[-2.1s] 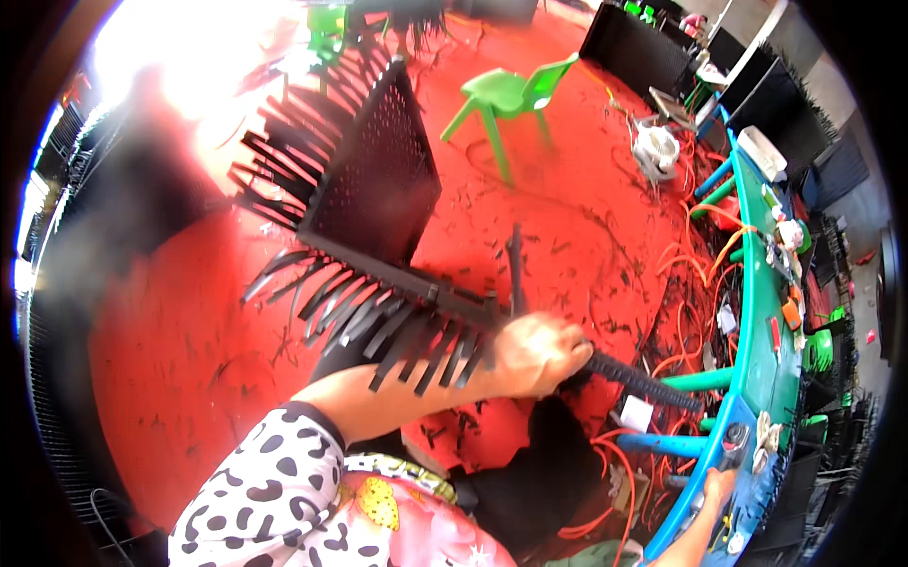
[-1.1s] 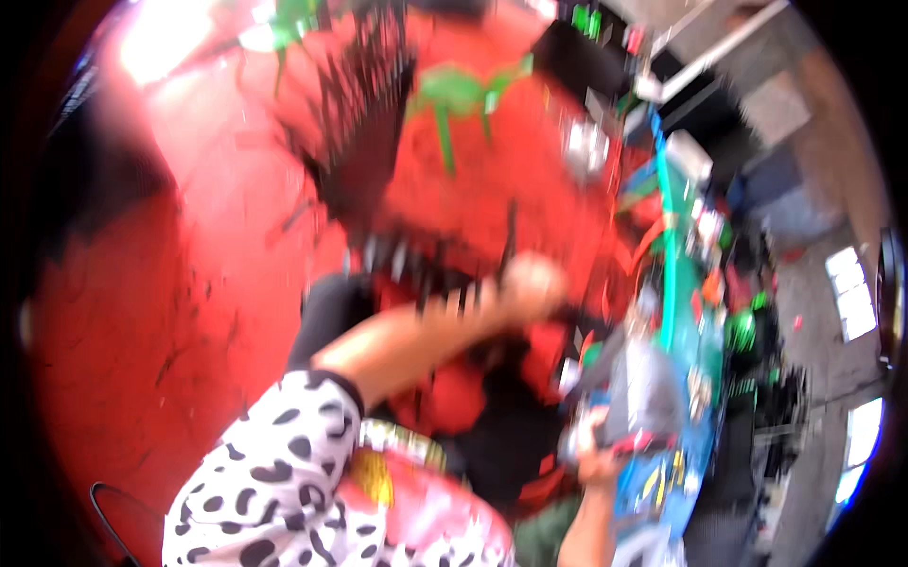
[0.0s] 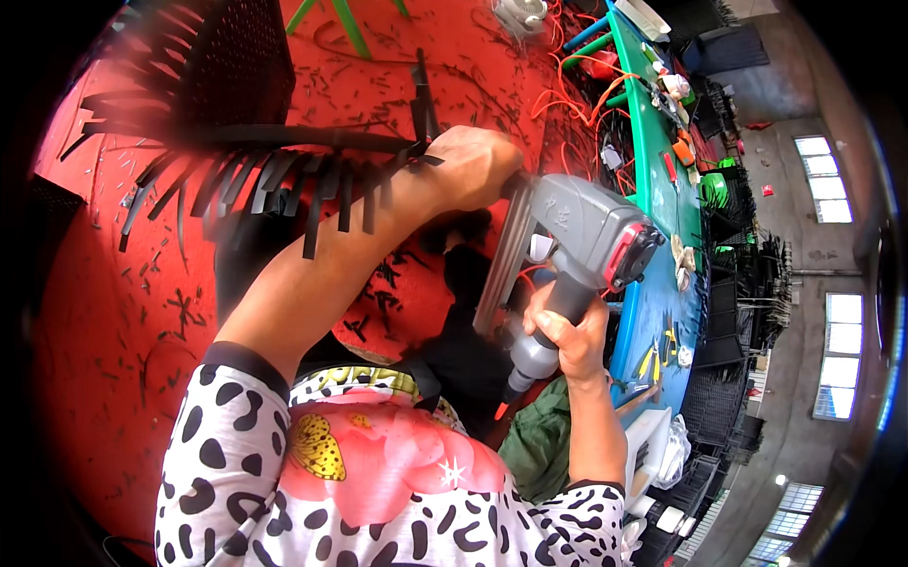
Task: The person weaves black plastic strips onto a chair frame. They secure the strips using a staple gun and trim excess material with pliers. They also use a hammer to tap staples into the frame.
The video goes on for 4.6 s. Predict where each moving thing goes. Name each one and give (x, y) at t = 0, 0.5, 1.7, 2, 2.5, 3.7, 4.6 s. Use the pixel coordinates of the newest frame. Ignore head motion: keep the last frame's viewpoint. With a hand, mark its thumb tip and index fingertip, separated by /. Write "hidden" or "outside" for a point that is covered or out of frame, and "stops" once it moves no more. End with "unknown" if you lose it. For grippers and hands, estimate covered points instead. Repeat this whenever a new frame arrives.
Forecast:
black woven chair frame: (305, 130) (307, 143) (279, 143) (305, 131) (391, 130) (373, 141) (355, 123)
gray pneumatic staple gun: (570, 258) (581, 269) (655, 299) (657, 301) (661, 285) stops
yellow-handled cutting pliers: (650, 360) (650, 360) (650, 360) (650, 360) (650, 360) (676, 358) (547, 189)
left hand: (494, 174)/(498, 170) (499, 184)/(504, 181) (463, 194)/(473, 185) (482, 177)/(492, 170) (465, 171)/(480, 155) (454, 157)/(480, 126) (470, 156)/(523, 107)
right hand: (539, 312)/(541, 306) (557, 320)/(557, 322) (639, 301)/(656, 283) (646, 304)/(668, 292) (595, 297)/(604, 282) (676, 350)/(677, 353) (546, 216)/(564, 169)

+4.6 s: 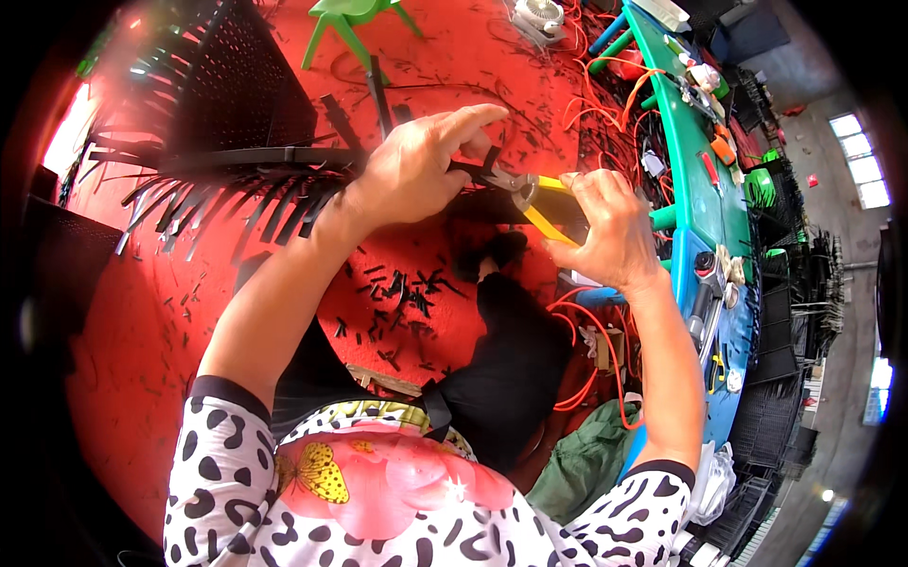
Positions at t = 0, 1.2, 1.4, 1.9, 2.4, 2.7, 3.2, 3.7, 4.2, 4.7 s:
black woven chair frame: (319, 149) (321, 182) (325, 200) (328, 259) (342, 266) (333, 265) (324, 255) (313, 224) (317, 213) (322, 195)
yellow-handled cutting pliers: (539, 201) (688, 417) stops
left hand: (455, 169)/(504, 105) (446, 139)/(468, 99) (437, 172)/(448, 109) (424, 351)/(426, 250) (433, 426)/(442, 380) (445, 449)/(450, 438) (460, 300)/(460, 282) (464, 249)/(452, 229) (461, 243)/(466, 209) (463, 229)/(454, 206)
right hand: (552, 232)/(570, 175) (641, 314)/(662, 295) (473, 247)/(494, 209) (455, 326)/(475, 322) (454, 334)/(471, 335) (457, 335)/(475, 336) (491, 279)/(498, 277) (510, 240)/(510, 258) (518, 227)/(518, 248) (496, 149)/(494, 170)

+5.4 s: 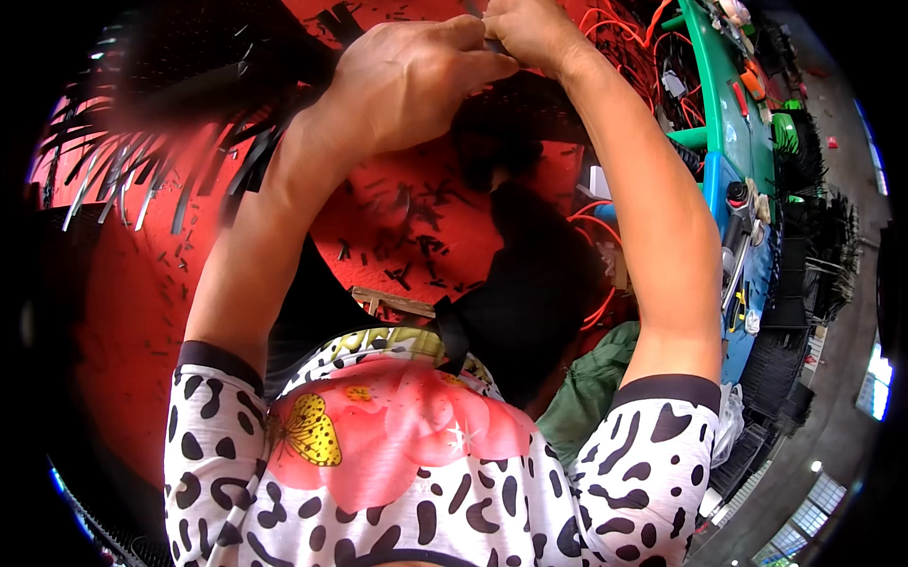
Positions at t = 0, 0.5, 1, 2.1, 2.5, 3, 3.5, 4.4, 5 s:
black woven chair frame: (298, 78) (304, 68) (301, 61) (236, 85) (295, 49) (308, 52) (310, 65) (297, 101) (289, 82)
left hand: (473, 78)/(506, 61) (471, 71)/(504, 59) (475, 77)/(505, 59) (472, 90)/(485, 75) (468, 69)/(489, 48) (463, 73)/(488, 49) (459, 84)/(486, 61) (466, 125)/(465, 108) (483, 111)/(470, 89)
right hand: (472, 29)/(488, 41) (506, 49)/(479, 44) (501, 42)/(478, 34) (472, 94)/(485, 79) (478, 118)/(501, 121) (467, 86)/(447, 101) (465, 114)/(477, 131) (496, 122)/(503, 160) (503, 96)/(503, 80)

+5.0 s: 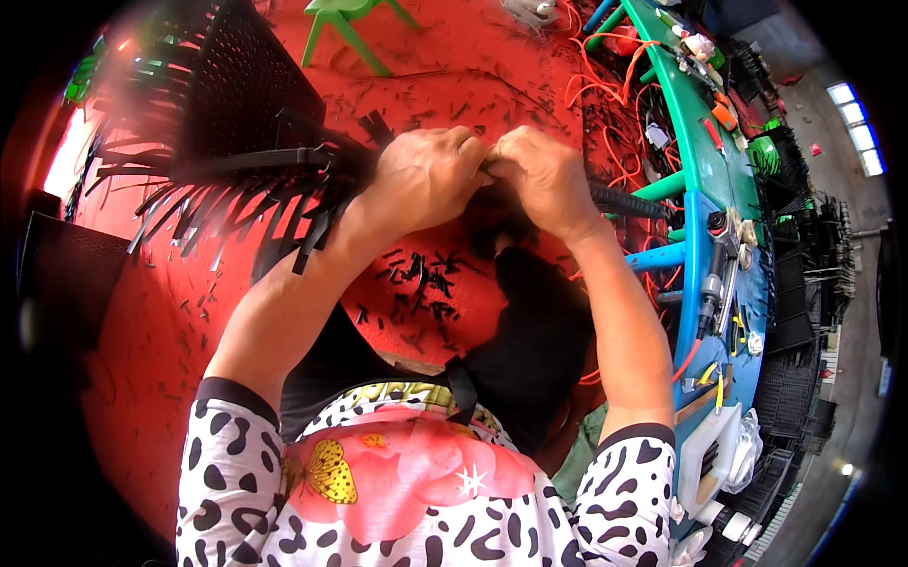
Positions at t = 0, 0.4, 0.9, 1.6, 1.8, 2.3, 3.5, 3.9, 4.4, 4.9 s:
black woven chair frame: (326, 149) (329, 142) (333, 142) (293, 152) (284, 159) (343, 159) (320, 162) (280, 177) stops
gray pneumatic staple gun: (717, 269) (717, 269) (717, 269) (717, 269) (717, 269) (717, 269) (732, 250) (637, 272) (538, 255) (531, 248)
left hand: (481, 176)/(470, 158) (482, 171)/(464, 150) (477, 172)/(476, 146) (484, 175)/(490, 164) (488, 186)/(481, 171) (460, 175)/(461, 162) (438, 176)/(436, 157) (442, 175)/(452, 158) (453, 169)/(455, 165) (456, 171)/(457, 165)
right hand: (496, 162)/(494, 148) (491, 151)/(488, 137) (474, 143)/(492, 147) (497, 133)/(504, 136) (545, 137)/(555, 137) (622, 298)/(631, 292) (711, 258)/(719, 252) (612, 355)/(614, 329) (540, 354)/(545, 336) (541, 352)/(544, 332)

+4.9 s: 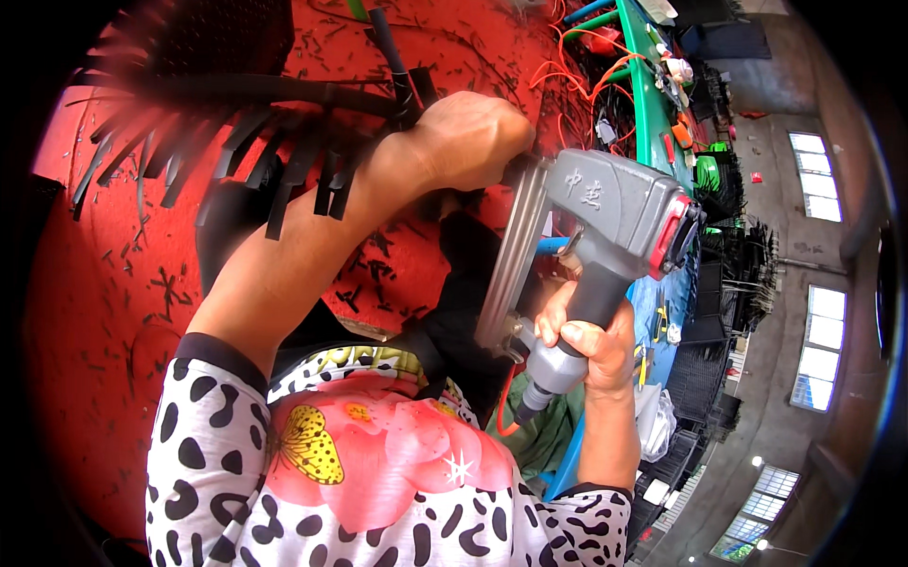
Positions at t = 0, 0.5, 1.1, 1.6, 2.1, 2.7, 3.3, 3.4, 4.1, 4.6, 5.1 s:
black woven chair frame: (298, 92) (296, 97) (292, 87) (392, 98) (431, 92) (425, 91) (381, 85) (360, 76) (332, 59) (367, 58) (421, 98)
gray pneumatic staple gun: (589, 244) (563, 241) (623, 320) (657, 336) (661, 292) stops
wooden-handled hammer: (625, 385) (625, 385) (625, 385) (625, 385) (625, 385) (627, 381) (727, 375) (730, 356) (597, 197) (701, 269) (643, 396)
left hand: (496, 147)/(498, 142) (493, 154)/(497, 150) (485, 147)/(493, 140) (469, 124)/(478, 106) (409, 71)/(432, 57) (413, 59)/(430, 47) (460, 99)/(471, 82) (468, 101)/(480, 87) (480, 98)/(523, 46) (492, 103)/(536, 51) (449, 61)/(487, 16)
right hand: (569, 326)/(565, 310) (562, 328)/(559, 323) (578, 331)/(572, 316) (653, 298)/(661, 292) (641, 274)/(656, 276) (611, 368)/(630, 373) (701, 368)/(723, 379) (693, 342)/(717, 341) (540, 276)/(560, 234) (597, 306)/(635, 273) (607, 382)/(615, 383)

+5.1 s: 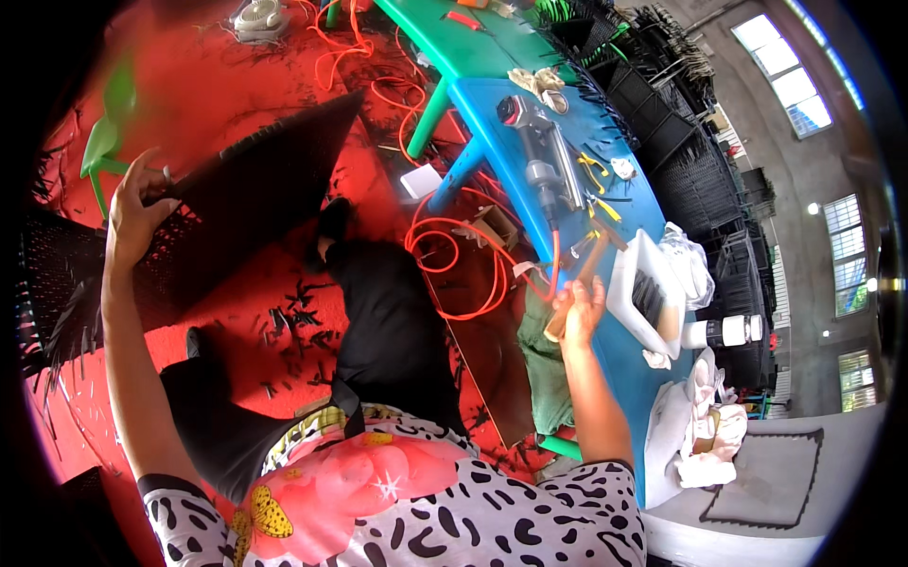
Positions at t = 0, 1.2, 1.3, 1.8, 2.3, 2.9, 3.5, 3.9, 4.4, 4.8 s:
black woven chair frame: (177, 234) (132, 242) (131, 238) (121, 251) (93, 286) (101, 288) (98, 272) (93, 282) (97, 285) (104, 278)
yellow-handled cutting pliers: (602, 208) (607, 212) (610, 212) (581, 130) (198, 185) (201, 215) (254, 167) (236, 173) (244, 167) (512, 158)
wooden-handled hammer: (585, 276) (566, 272) stops
left hand: (165, 198)/(158, 144) (168, 209)/(155, 161) (170, 207)/(158, 159) (180, 199)/(176, 153) (195, 191)/(191, 178) (197, 188)/(189, 186) (172, 193)/(160, 141) (165, 193)/(157, 141) (165, 195)/(161, 146) (153, 180)/(150, 140)
right hand: (576, 275)/(592, 266) (601, 218)/(604, 223) (601, 218)/(604, 222) (584, 113)/(575, 114) (179, 169)/(186, 180) (178, 239)/(178, 175) (259, 194)/(250, 141) (246, 194)/(238, 146) (246, 178)/(240, 150) (491, 159)/(509, 133)

